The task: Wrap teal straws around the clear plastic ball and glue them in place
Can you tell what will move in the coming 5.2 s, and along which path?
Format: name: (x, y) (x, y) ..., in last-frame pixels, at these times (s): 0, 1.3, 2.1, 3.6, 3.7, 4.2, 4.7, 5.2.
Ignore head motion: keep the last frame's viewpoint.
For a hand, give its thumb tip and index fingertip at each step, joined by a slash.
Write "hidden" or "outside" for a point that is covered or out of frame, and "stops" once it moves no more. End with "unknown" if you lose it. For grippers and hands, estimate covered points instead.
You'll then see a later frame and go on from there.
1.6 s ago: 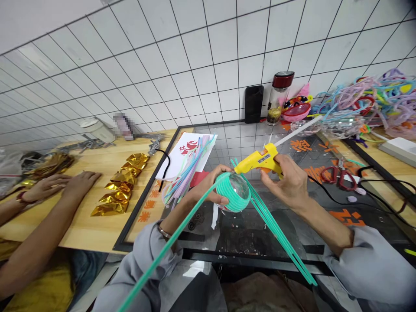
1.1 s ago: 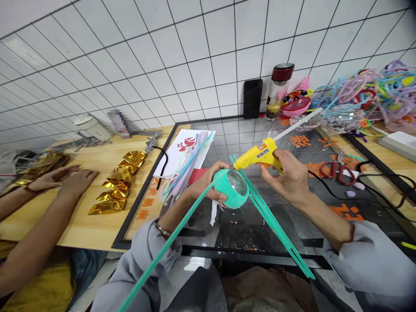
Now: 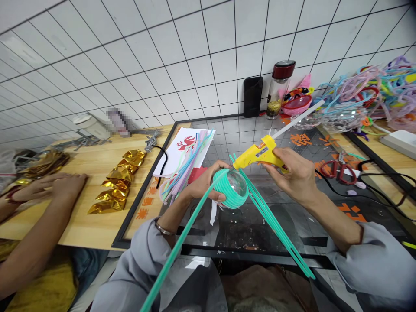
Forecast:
clear plastic ball wrapped in teal straws: (231, 188) (232, 189) (232, 188) (232, 189) (232, 189) (231, 189) (230, 187) (227, 180)
yellow hot glue gun: (260, 153) (261, 153) (260, 154) (260, 154) (261, 154) (274, 144) (280, 147) (282, 147)
left hand: (226, 203)/(229, 171) (226, 203)/(230, 171) (226, 203)/(230, 171) (225, 205)/(229, 172) (225, 205)/(229, 172) (225, 206)/(231, 173) (227, 203)/(230, 171) (228, 194)/(227, 166)
right hand: (264, 164)/(266, 156) (266, 164)/(266, 154) (266, 164)/(266, 154) (268, 164)/(267, 155) (267, 164)/(267, 154) (272, 155)/(279, 157) (277, 150)/(285, 151) (250, 179)/(244, 160)

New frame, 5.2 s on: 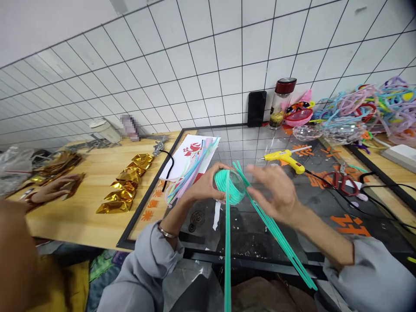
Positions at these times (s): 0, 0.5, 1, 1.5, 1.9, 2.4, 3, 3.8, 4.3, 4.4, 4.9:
left hand: (231, 199)/(231, 172) (232, 201)/(231, 173) (233, 208)/(233, 177) (231, 211)/(234, 177) (231, 213)/(235, 179) (233, 213)/(237, 179) stops
right hand: (253, 186)/(248, 167) (245, 204)/(237, 208) (244, 196)/(237, 193) (245, 197)/(236, 194) (244, 198)/(235, 195) (244, 200)/(238, 197) (244, 200)/(238, 193) (243, 200)/(234, 192) stops

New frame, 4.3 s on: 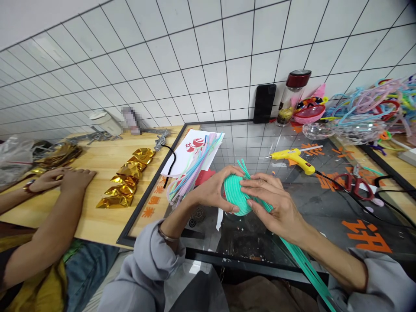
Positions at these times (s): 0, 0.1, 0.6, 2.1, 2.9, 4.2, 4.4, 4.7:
right hand: (250, 201)/(239, 193) (250, 200)/(238, 193) (250, 200)/(240, 191) (245, 203)/(240, 191) (246, 202)/(240, 191) (245, 203)/(240, 184) (247, 201)/(244, 179) (249, 198)/(243, 179)

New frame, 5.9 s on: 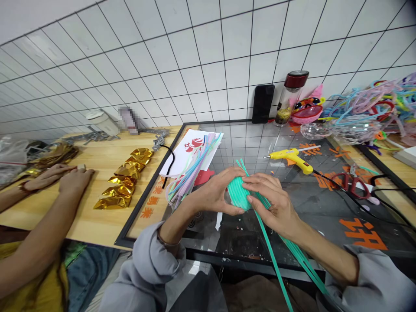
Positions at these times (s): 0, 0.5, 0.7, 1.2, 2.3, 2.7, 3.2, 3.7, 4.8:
left hand: (244, 216)/(249, 179) (244, 220)/(249, 177) (244, 219)/(249, 177) (244, 214)/(247, 174) (244, 211)/(247, 180) (244, 211)/(247, 178) (244, 212)/(248, 180) (243, 216)/(248, 181) (232, 206)/(235, 174)
right hand: (250, 197)/(242, 189) (250, 197)/(242, 188) (250, 197)/(241, 188) (249, 196)/(242, 186) (247, 194)/(258, 161) (245, 195)/(256, 162) (245, 196)/(256, 162) (244, 197)/(253, 164) (287, 158)/(294, 157)

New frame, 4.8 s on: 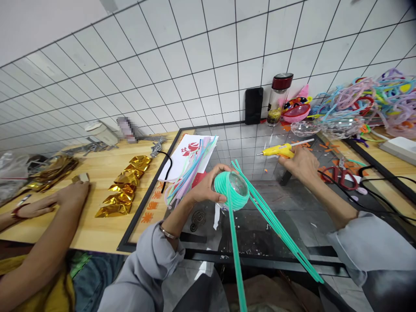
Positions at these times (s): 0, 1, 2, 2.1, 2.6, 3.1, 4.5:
yellow hot glue gun: (281, 151) (263, 162) stops
right hand: (280, 156)/(287, 155) (263, 172)/(270, 165) (265, 172)/(270, 167) stops

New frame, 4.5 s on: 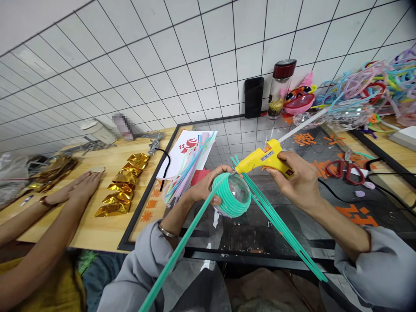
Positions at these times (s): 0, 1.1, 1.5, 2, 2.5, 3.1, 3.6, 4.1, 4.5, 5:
yellow hot glue gun: (263, 157) (263, 158) (263, 158) (264, 156) (288, 145) stops
right hand: (267, 167)/(273, 163) (268, 169)/(273, 163) (267, 169)/(273, 163) (264, 168)/(271, 160) (284, 152)/(290, 152) (261, 173)/(257, 154) (241, 208)/(234, 205) (247, 200)/(235, 198) (246, 201)/(235, 200) (240, 205)/(234, 201)

